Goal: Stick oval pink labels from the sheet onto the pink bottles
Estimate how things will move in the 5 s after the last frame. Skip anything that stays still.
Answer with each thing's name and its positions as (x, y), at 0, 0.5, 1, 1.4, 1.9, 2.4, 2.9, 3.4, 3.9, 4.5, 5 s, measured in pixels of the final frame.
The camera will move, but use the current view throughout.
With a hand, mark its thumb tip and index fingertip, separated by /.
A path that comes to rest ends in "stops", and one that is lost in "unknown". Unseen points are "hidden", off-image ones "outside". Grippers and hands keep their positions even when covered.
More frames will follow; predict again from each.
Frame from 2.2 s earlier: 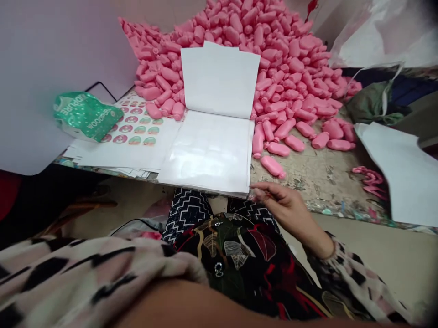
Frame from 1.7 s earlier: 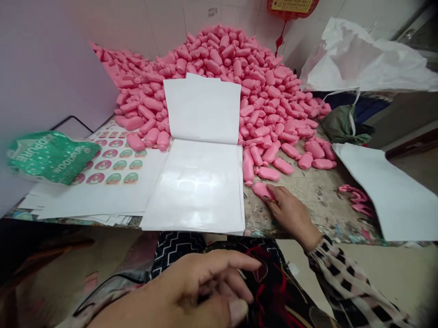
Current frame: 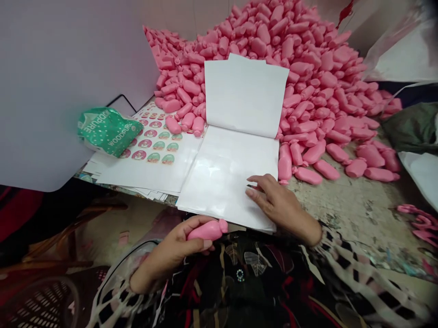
pink plastic bottle: (207, 231) (206, 227) (207, 228) (210, 237) (220, 210) (227, 209) (241, 128) stops
empty white backing sheet: (231, 175) (231, 175) (232, 171) (233, 175) (230, 170) (233, 140) (250, 94) (245, 94) (245, 88) stops
left hand: (215, 241)/(220, 224) (211, 236)/(216, 219) (210, 239)/(214, 222) (212, 250)/(221, 228) (226, 206)/(229, 203) (233, 219)/(241, 205) (243, 128)/(246, 122) (242, 127)/(243, 120) stops
right hand: (249, 194)/(246, 185) (229, 200)/(230, 201) (236, 200)/(238, 202) (237, 196)/(240, 200) (248, 199)/(245, 201) (275, 146)/(275, 148) (283, 38)/(292, 42) (265, 95)/(263, 90) (294, 102)/(290, 106) (280, 129)/(277, 125) (290, 111)/(290, 111)

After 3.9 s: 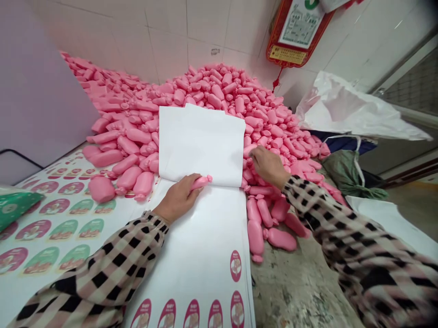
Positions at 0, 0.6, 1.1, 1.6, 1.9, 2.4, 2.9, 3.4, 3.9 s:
right hand: (254, 156)/(251, 157) (245, 182)/(242, 177) (252, 166)/(252, 163) (250, 165)/(245, 163) (255, 170)/(248, 166) (253, 181)/(250, 180) (240, 143)/(243, 138) (257, 184)/(253, 177) (336, 245)/(332, 228)

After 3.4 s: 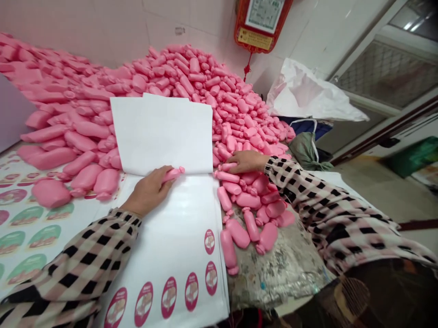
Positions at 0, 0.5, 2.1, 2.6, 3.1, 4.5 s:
pink plastic bottle: (172, 174) (175, 174) (176, 229) stops
left hand: (173, 180)/(174, 168) (175, 180)/(175, 169) (175, 237)/(180, 219) (171, 238)/(179, 217) (170, 239)/(176, 217) (175, 235)/(179, 217)
right hand: (227, 170)/(225, 165) (290, 212)/(289, 200) (306, 193)/(302, 184) (300, 161)/(302, 158) (282, 161)/(282, 159) (284, 166)/(284, 165)

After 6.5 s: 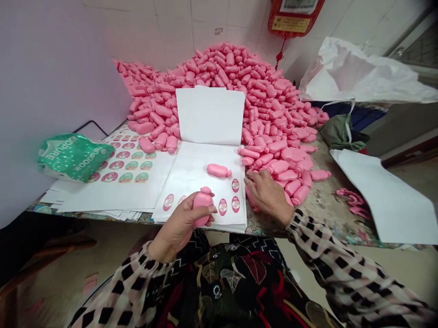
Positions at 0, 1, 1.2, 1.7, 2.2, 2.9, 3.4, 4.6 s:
pink plastic bottle: (202, 207) (233, 199) (233, 199) (233, 199) (234, 201) (231, 202) (214, 198) (215, 200)
oval pink label: (235, 185) (235, 185) (235, 185) (235, 185) (235, 184) (242, 173) (220, 196) (215, 203)
left hand: (215, 206)/(212, 196) (238, 203)/(239, 190) (238, 203)/(239, 189) (238, 203)/(240, 190) (238, 205)/(242, 191) (239, 205)/(243, 190) (208, 178)/(220, 184) (211, 181)/(225, 186)
right hand: (247, 181)/(249, 178) (242, 178)/(241, 180) (243, 177)/(242, 180) (242, 180)/(242, 181) (238, 179)/(243, 182) (249, 168)/(253, 171) (227, 191)/(236, 193) (222, 195)/(227, 199)

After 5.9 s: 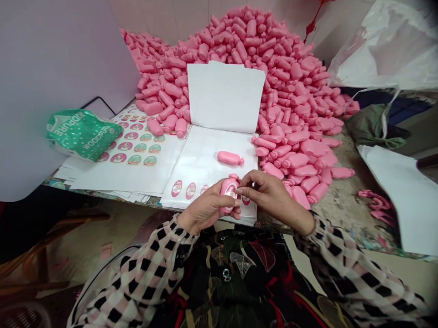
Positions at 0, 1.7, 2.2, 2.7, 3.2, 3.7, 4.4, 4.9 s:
pink plastic bottle: (230, 159) (230, 159) (207, 213) (230, 236) (222, 215) (239, 211) (235, 196) (236, 195)
pink plastic bottle: (264, 193) (264, 193) (264, 193) (264, 193) (265, 173) (251, 160) stops
left hand: (243, 202)/(242, 186) (135, 273)/(137, 262) (178, 207)/(203, 205) (248, 236)/(251, 239) (243, 220)/(238, 214) (243, 214)/(242, 215) (242, 206)/(243, 188) (241, 207)/(242, 184)
right hand: (239, 189)/(242, 191) (237, 166)/(237, 153) (225, 214)/(216, 206) (245, 212)/(239, 209) (265, 182)/(265, 165) (260, 190)/(257, 191) (256, 191)/(254, 193) (252, 191)/(254, 194)

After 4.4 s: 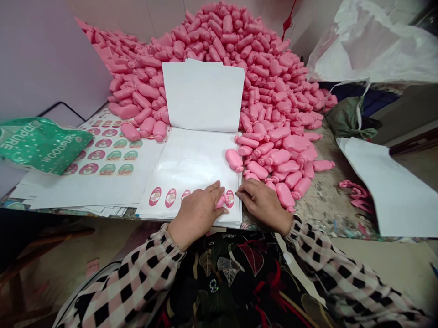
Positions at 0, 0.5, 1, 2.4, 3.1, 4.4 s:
pink plastic bottle: (220, 200) (221, 198) (219, 199) (212, 212) (214, 212) (221, 222)
oval pink label: (229, 199) (230, 198) (236, 196) (212, 218) (214, 218) (221, 226)
left hand: (227, 209)/(227, 190) (226, 211)/(226, 186) (229, 212)/(224, 184) (203, 187)/(222, 192) (205, 187)/(223, 194) (220, 195)/(231, 212)
right hand: (240, 193)/(238, 195) (235, 193)/(239, 196) (246, 194)/(247, 196) (220, 209)/(224, 211) (223, 208)/(227, 210) (226, 208)/(235, 199)

